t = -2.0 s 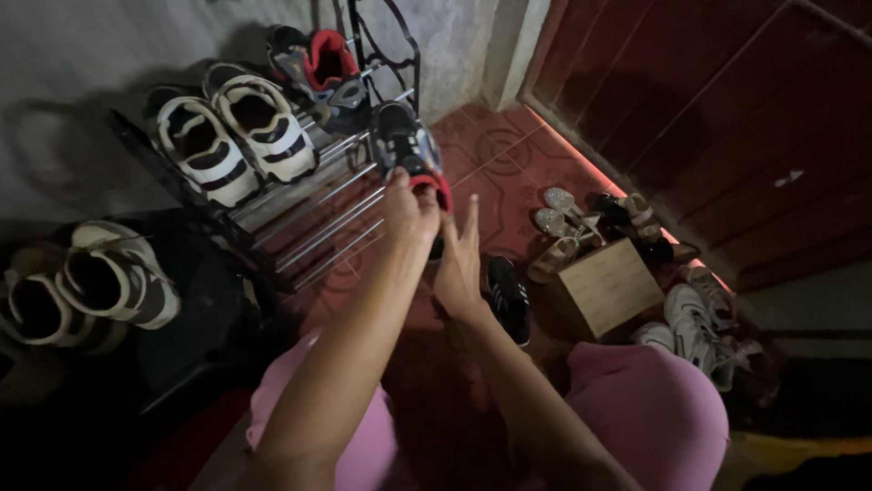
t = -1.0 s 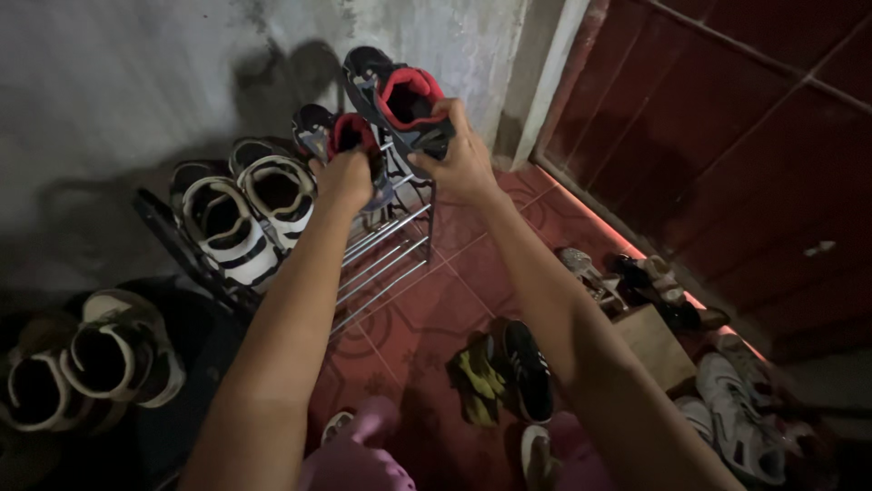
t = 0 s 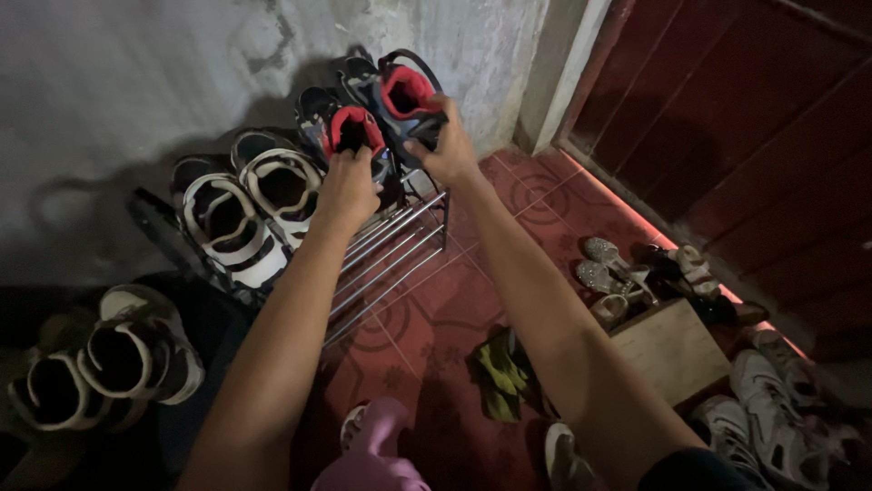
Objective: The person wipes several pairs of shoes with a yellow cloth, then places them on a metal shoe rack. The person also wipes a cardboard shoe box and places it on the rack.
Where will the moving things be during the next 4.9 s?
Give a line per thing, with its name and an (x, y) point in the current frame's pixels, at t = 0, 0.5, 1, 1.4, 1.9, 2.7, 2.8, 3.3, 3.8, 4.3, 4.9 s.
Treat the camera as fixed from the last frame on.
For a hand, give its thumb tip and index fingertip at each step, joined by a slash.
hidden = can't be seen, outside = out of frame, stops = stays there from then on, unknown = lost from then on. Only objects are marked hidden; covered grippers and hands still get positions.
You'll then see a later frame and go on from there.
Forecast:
blue-gray sneaker with red lining: (396, 102) (406, 114) (401, 111) (398, 111) (396, 117) (409, 123) stops
blue-gray sneaker with red lining: (345, 135) (353, 138) (356, 131) (348, 132) (350, 138) (357, 148) stops
left hand: (377, 190)/(367, 156) (385, 189)/(373, 157) (388, 187)/(384, 151) (381, 184)/(374, 150) (383, 191)/(375, 158) (270, 282)/(200, 281) (264, 298)/(193, 291) (249, 289)/(192, 274) (268, 289)/(192, 282) (281, 283)/(187, 287) (326, 275)/(292, 245)
right hand: (409, 146)/(432, 99) (423, 155)/(450, 100) (414, 165)/(443, 102) (419, 165)/(449, 101) (419, 163)/(443, 99) (481, 160)/(473, 117) (463, 167)/(456, 125) (455, 170)/(456, 131) (448, 180)/(452, 127) (442, 171)/(455, 129) (377, 218)/(405, 166)

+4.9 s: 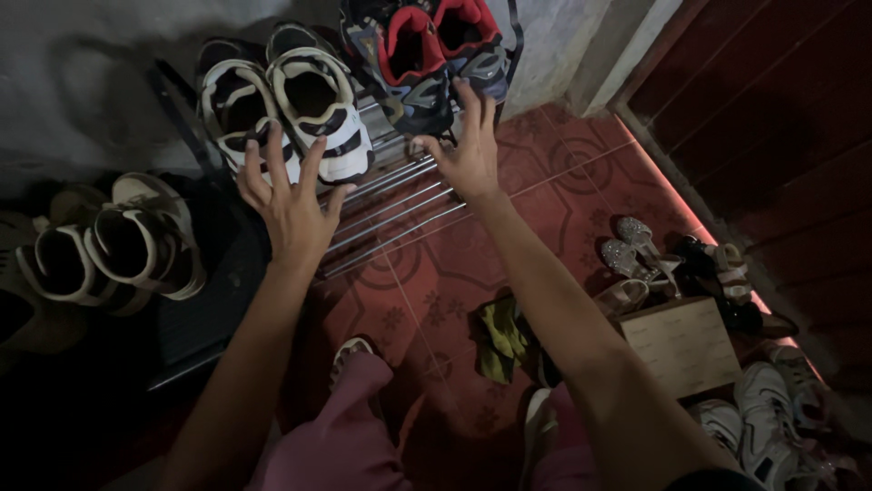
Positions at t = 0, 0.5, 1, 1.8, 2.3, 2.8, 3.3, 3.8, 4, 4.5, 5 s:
white sneaker with black heel stripes: (316, 102) (310, 97) (316, 77) (310, 76) (305, 82) (309, 85) (321, 91) stops
white sneaker with black heel stripes: (245, 116) (245, 109) (236, 110) (240, 105) (244, 109) (245, 109) (245, 110) (240, 133) stops
left hand: (351, 188)/(322, 148) (287, 190)/(249, 114) (293, 190)/(238, 125) (290, 187)/(262, 121) (286, 185)/(262, 119) (297, 189)/(263, 123) (296, 188)/(259, 115) (474, 167)/(468, 165) (496, 121)/(493, 122) (497, 96)/(493, 94) (511, 84)/(503, 78)
right hand: (416, 138)/(458, 83) (317, 180)/(315, 101) (340, 161)/(355, 95) (328, 154)/(333, 88) (309, 154)/(320, 91) (324, 152)/(333, 94) (371, 118)/(381, 95) (519, 100)/(525, 70) (517, 89)/(515, 73) (516, 91)/(516, 83) (521, 86)/(520, 82)

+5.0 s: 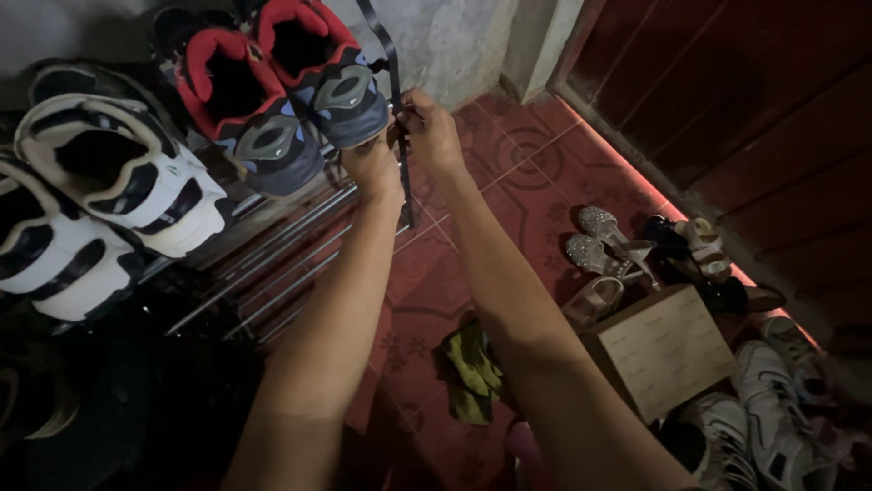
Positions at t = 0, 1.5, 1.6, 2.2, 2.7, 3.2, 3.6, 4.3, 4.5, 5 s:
metal shoe rack: (252, 229) (268, 235) (265, 234) (288, 241) (286, 252) (297, 255) (291, 260) (283, 264) stops
left hand: (387, 116)/(376, 110) (231, 363)/(226, 358) (217, 362)/(209, 358) (186, 348)/(190, 346) (196, 348)/(208, 344) (195, 342)/(208, 337) (175, 329)/(191, 322) (155, 312)/(176, 304) (164, 331)/(184, 322) (166, 321)/(188, 313)
right hand: (402, 115)/(399, 110) (399, 194)/(399, 174) (396, 197)/(396, 179) (215, 332)/(210, 324) (172, 293)/(153, 279) (176, 293)/(156, 278) (176, 296)/(153, 281) (176, 295)/(150, 280) stops

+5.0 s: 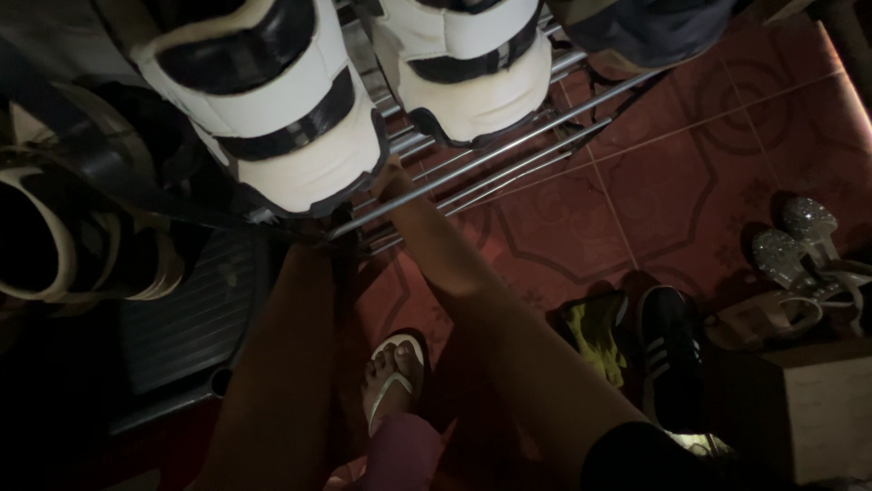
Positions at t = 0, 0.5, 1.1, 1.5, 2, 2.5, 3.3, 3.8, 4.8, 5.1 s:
metal shoe rack: (441, 158) (440, 155) (442, 151) (428, 150) (435, 149) (427, 143) (442, 133) (396, 105) stops
yellow cloth: (594, 337) (594, 337) (594, 337) (594, 337) (594, 337) (594, 337) (594, 337) (594, 337) outside outside
left hand: (307, 174)/(324, 172) (311, 146)/(330, 145) (295, 171)/(315, 169) (301, 158)/(321, 156) (328, 247)/(350, 245) (330, 221)/(360, 211) (346, 216)/(360, 211) (531, 249)/(525, 235) (838, 428)/(835, 417) outside
right hand: (343, 155)/(323, 126) (343, 153)/(320, 121) (345, 149)/(321, 116) (455, 178)/(469, 147) (596, 133)/(603, 105) (601, 143)/(603, 133) (609, 148)/(613, 129) (720, 255)/(721, 245) outside outside

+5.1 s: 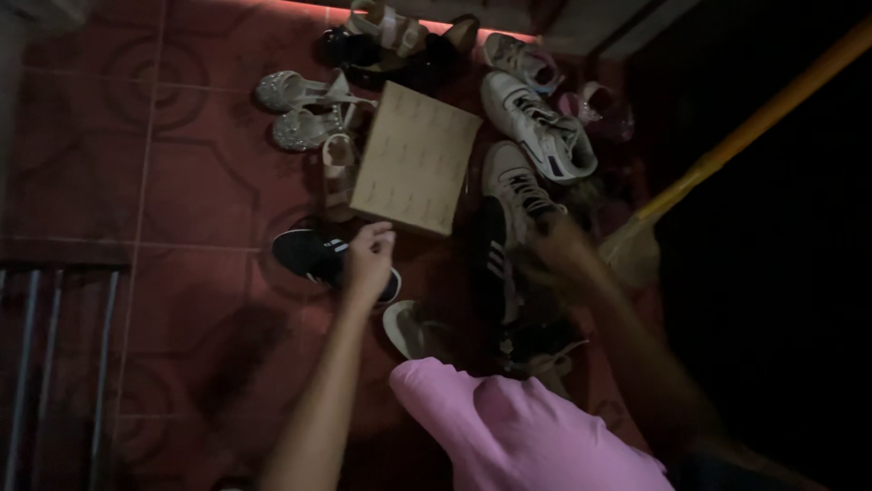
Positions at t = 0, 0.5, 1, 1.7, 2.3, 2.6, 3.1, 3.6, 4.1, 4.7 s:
yellow cloth: (542, 259) (514, 223) (364, 250) outside outside outside outside (17, 174) (65, 402) (108, 246)
red and white Sole Gear shoe box: hidden hidden hidden outside outside outside outside (93, 373) (100, 298) (68, 310)
left hand: (388, 234)/(386, 226) (390, 246)/(389, 240) (357, 279)/(347, 265) outside outside outside outside (158, 422)/(169, 413) (165, 377)/(170, 375) (164, 380)/(151, 372)
right hand: (523, 237)/(537, 218) (508, 199)/(516, 193) (375, 218)/(381, 213) unknown

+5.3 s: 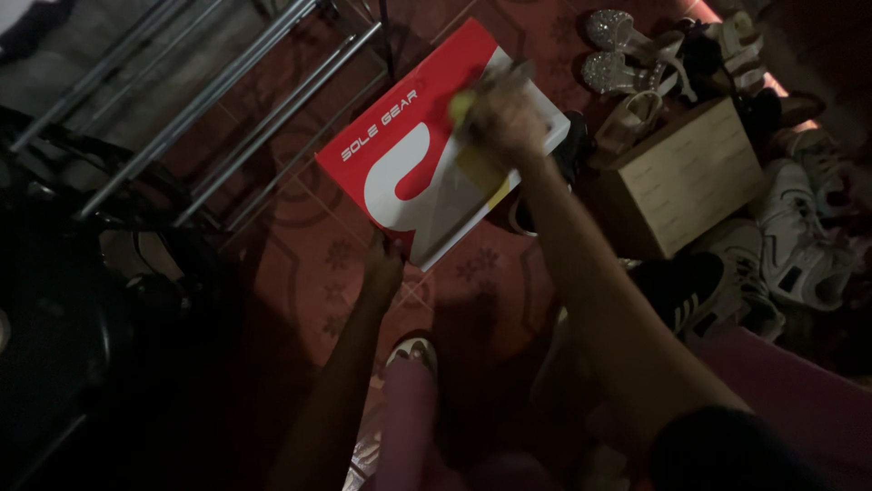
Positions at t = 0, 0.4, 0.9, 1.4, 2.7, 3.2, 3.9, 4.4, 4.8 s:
yellow cloth: (477, 106) (355, 212) (388, 109) (476, 71) (436, 209) (504, 146) (615, 42) (567, 91) (616, 214)
red and white Sole Gear shoe box: (439, 143) (450, 142) (456, 143) (454, 143) (453, 128) (444, 140) (428, 150) (455, 134) (516, 179)
black sneaker with three white stripes: (548, 184) (548, 184) (548, 184) (548, 184) (548, 184) (568, 171) (582, 204) (582, 204) hidden
left hand: (399, 239)/(394, 223) (401, 246)/(399, 237) (407, 240)/(403, 217) (405, 239)/(397, 224) (403, 238)/(402, 217) (403, 239)/(392, 221) (457, 126)/(454, 117) (403, 165)/(360, 172) (443, 162)/(406, 135)
right hand: (474, 129)/(477, 98) (380, 196)/(368, 168) (395, 137)/(415, 123) (466, 85)/(473, 66) (446, 205)/(487, 199) (555, 191)/(556, 173) (610, 11)/outside (563, 99)/(566, 96) (613, 216)/(603, 219)

